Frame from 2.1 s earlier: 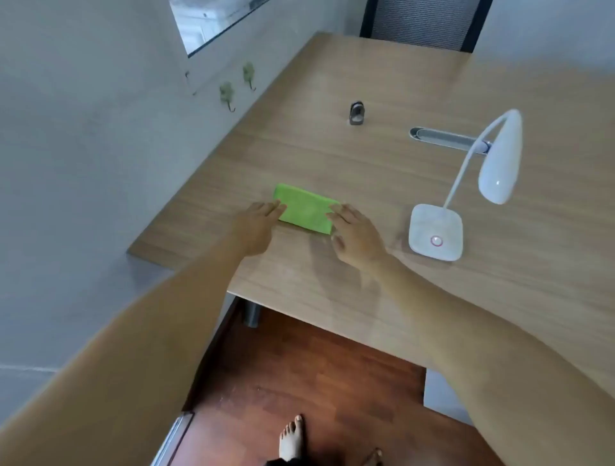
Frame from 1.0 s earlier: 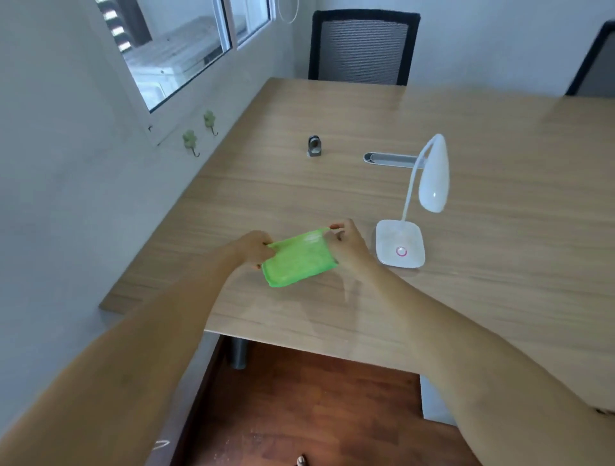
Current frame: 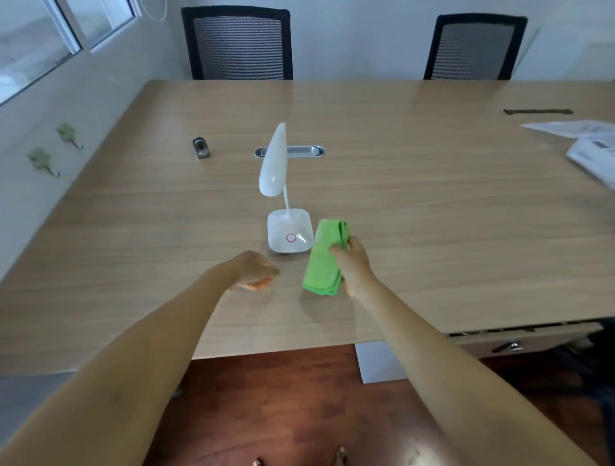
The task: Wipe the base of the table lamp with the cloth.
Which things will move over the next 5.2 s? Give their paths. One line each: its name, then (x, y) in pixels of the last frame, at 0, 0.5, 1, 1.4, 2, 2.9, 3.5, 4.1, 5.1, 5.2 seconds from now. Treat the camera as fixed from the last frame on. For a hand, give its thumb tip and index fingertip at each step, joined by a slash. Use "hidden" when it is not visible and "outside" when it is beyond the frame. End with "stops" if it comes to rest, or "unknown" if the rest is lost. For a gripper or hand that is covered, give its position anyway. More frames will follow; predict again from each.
green cloth: (326, 257) (313, 221) (310, 246) (308, 237) (308, 246) (309, 220) (309, 241) (322, 245) (307, 217) (303, 226)
left hand: (280, 270)/(276, 276) (274, 243)/(264, 220) (273, 243)/(268, 221) stops
right hand: (332, 249)/(330, 239) (326, 229)/(308, 211) (324, 247)/(300, 238) (319, 245)/(296, 232) (319, 259)/(294, 247) (324, 231)/(312, 212) (319, 264)/(304, 237) (333, 258)/(316, 242) (317, 234)/(305, 215) (313, 243)/(299, 226)

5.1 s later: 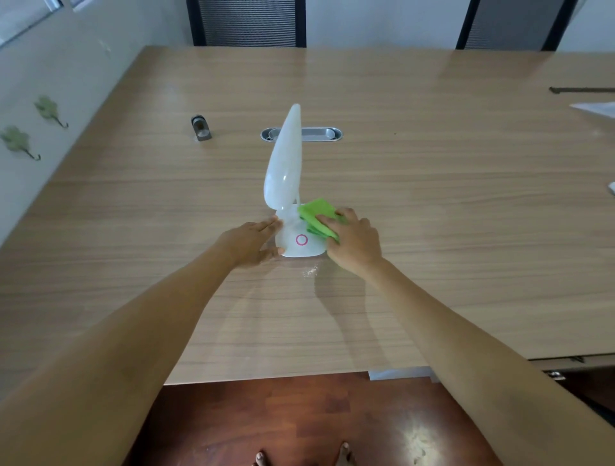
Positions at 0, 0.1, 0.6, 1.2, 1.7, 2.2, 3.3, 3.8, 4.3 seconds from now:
green cloth: (321, 217) (316, 228) (337, 231) (305, 274) (265, 275) (249, 252) (263, 240) stops
left hand: (282, 249)/(280, 217) (282, 249)/(280, 217) (282, 249)/(279, 217) (281, 264)/(289, 241) (252, 246)/(256, 242) (245, 241)/(249, 241) (255, 258)/(283, 244) (254, 256)/(280, 248) (255, 256)/(278, 250)
right hand: (333, 238)/(319, 214) (328, 248)/(312, 227) (346, 249)/(333, 228) (318, 275)/(304, 245) (295, 290)/(298, 288) (277, 275)/(275, 272) (331, 258)/(315, 235) stops

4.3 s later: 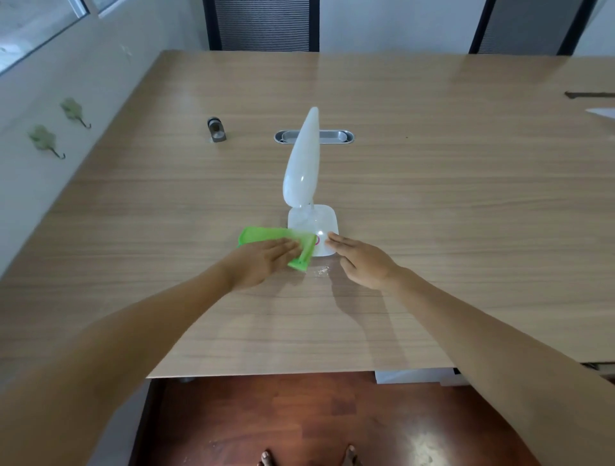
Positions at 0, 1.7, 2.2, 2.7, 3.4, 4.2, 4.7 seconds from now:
green cloth: (279, 242) (263, 219) (282, 211) (300, 204) (278, 219) (290, 215) (290, 216)
left hand: (268, 254)/(291, 250) (270, 220)/(271, 208) unknown

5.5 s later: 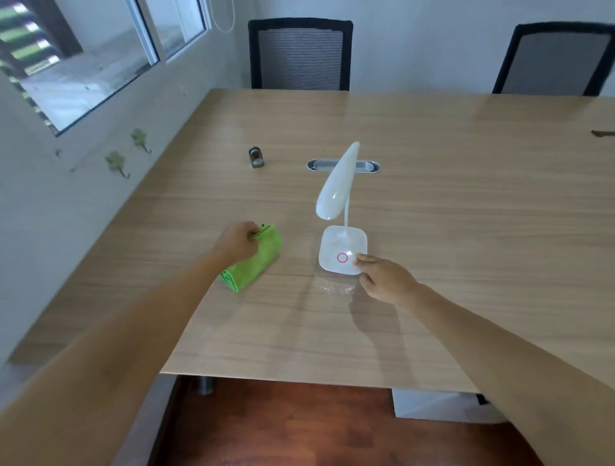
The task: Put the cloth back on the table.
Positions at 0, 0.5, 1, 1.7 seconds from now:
green cloth: (253, 258) (226, 273) stops
left hand: (249, 240)/(258, 234) (233, 262)/(248, 253) (301, 258)/(308, 236) (318, 276)/(310, 254)
right hand: (365, 273)/(354, 262) (358, 274)/(355, 268) (358, 278)/(360, 258) (366, 287)/(373, 263)

